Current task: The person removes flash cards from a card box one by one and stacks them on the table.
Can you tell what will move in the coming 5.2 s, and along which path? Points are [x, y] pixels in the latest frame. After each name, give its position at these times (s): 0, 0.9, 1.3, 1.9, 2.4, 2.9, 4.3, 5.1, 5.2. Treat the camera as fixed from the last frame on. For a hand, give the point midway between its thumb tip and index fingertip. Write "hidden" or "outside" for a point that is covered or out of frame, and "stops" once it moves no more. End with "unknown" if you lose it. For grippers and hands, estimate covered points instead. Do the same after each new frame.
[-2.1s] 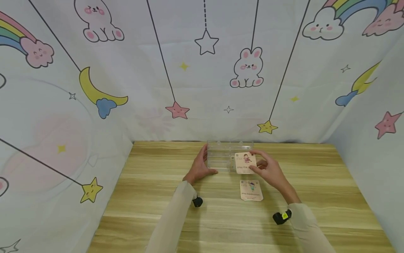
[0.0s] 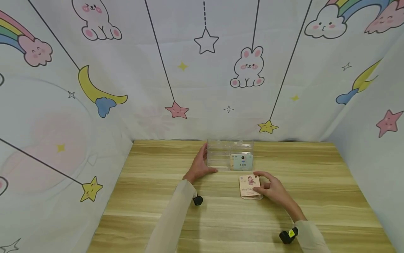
right hand: [249, 180] [249, 183] [249, 183] [249, 184] [250, 180] [249, 169] [241, 163] [247, 159] [248, 160]

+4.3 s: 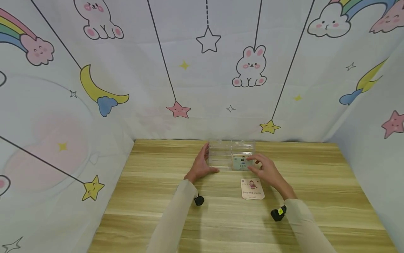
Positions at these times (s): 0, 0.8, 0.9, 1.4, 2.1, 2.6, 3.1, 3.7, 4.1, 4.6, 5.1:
light blue 'son' flash card: [243, 162] [250, 162] [250, 163] [252, 174] [252, 185] [252, 187] stops
right hand: [243, 163] [249, 159] [249, 160] [251, 169] [251, 179] [250, 182] stops

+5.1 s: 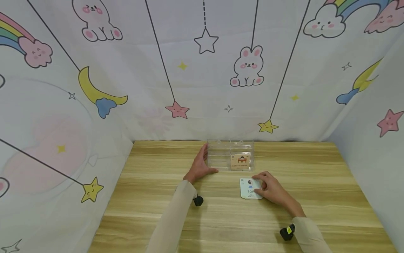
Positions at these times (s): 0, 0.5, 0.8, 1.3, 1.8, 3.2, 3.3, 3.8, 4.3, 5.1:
peach 'take a break' flash card: [241, 162] [241, 162] [241, 162] [241, 162] [241, 159] [240, 163] [240, 163] [243, 163] [247, 167] [251, 186]
right hand: [249, 183] [249, 174] [247, 167] [245, 158] [245, 158] [241, 162] [241, 162] [242, 159] [245, 161] [248, 177]

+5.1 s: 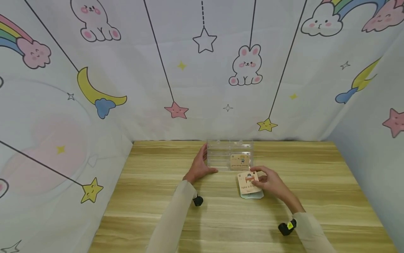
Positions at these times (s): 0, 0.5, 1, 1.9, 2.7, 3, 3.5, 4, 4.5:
right hand: [247, 174] [249, 175] [248, 176] [248, 180] [248, 180] [249, 177] [247, 165] [244, 160] [244, 160]

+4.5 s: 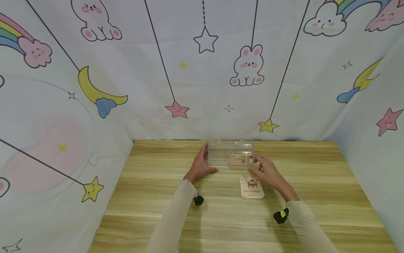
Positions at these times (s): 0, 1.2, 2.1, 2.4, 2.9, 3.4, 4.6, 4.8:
peach flash card with child in blue: [241, 161] [241, 161] [242, 160] [243, 160] [246, 162] [250, 173] [251, 183] [251, 185]
right hand: [245, 162] [242, 162] [241, 159] [242, 157] [244, 158] [248, 168] [250, 178] [250, 179]

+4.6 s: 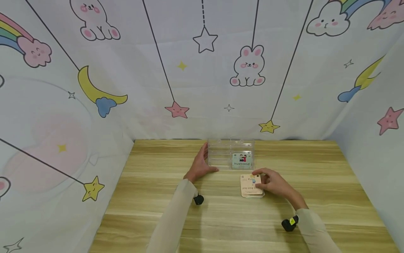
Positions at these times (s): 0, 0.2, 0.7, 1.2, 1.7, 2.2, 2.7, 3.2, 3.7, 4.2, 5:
light blue 'husband' flash card: [242, 161] [242, 161] [242, 161] [242, 161] [242, 161] [239, 163] [238, 163] [242, 160] [246, 165] [247, 175] [247, 189]
right hand: [250, 179] [250, 180] [249, 181] [249, 180] [247, 167] [243, 162] [239, 163] [242, 159] [246, 160] [247, 169] [248, 182]

